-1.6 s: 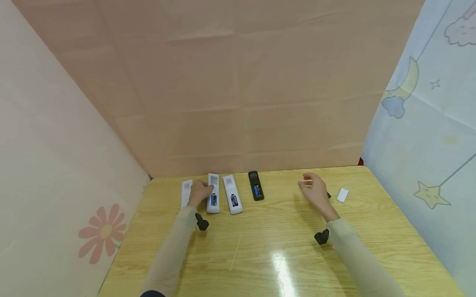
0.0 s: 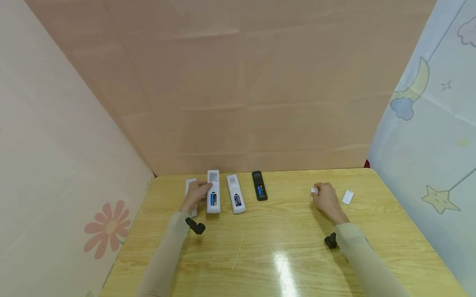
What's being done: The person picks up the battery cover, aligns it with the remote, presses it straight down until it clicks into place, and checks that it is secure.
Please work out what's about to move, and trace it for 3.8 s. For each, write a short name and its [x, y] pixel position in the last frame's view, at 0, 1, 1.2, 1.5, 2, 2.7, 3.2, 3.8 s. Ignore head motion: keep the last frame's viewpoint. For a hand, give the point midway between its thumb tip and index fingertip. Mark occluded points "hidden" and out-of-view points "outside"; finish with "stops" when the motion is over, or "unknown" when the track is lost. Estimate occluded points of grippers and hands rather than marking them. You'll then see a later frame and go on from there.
wide white remote control: [213, 191] [214, 192] [215, 192] [216, 193] [221, 195] [225, 194] [227, 196] [230, 197]
white battery cover: [315, 191] [309, 196] [309, 196] [307, 195] [303, 193] [297, 191] [292, 191] [288, 191]
left hand: [213, 185] [215, 186] [216, 187] [217, 188] [222, 189] [226, 187] [229, 189] [231, 190]
right hand: [319, 191] [314, 193] [315, 192] [313, 191] [310, 187] [305, 185] [299, 185] [295, 186]

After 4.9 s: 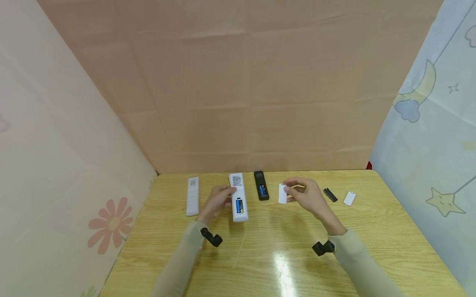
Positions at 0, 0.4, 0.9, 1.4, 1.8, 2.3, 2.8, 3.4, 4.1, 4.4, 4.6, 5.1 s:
wide white remote control: [238, 197] [241, 197] [242, 198] [244, 198] [245, 199] [248, 200] [251, 202] [254, 203] [256, 203] stops
white battery cover: [283, 194] [281, 195] [277, 195] [275, 196] [273, 197] [272, 198] [269, 198] [266, 202] [263, 204] stops
left hand: [240, 190] [242, 191] [243, 191] [245, 191] [246, 191] [249, 192] [253, 194] [255, 195] [258, 194] stops
right hand: [289, 188] [287, 190] [283, 190] [281, 191] [279, 192] [277, 192] [275, 193] [271, 196] [268, 198] [267, 198] stops

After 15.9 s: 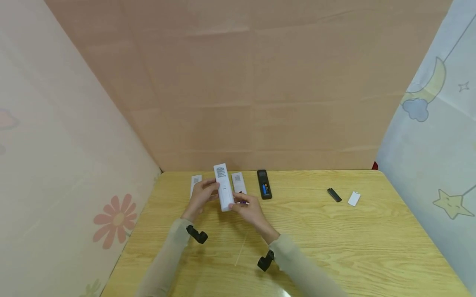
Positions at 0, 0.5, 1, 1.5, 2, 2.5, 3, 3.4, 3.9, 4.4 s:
right hand: [234, 202] [229, 204] [228, 205] [227, 205] [224, 205] [225, 204] [225, 203] [230, 201] [248, 197] [266, 189]

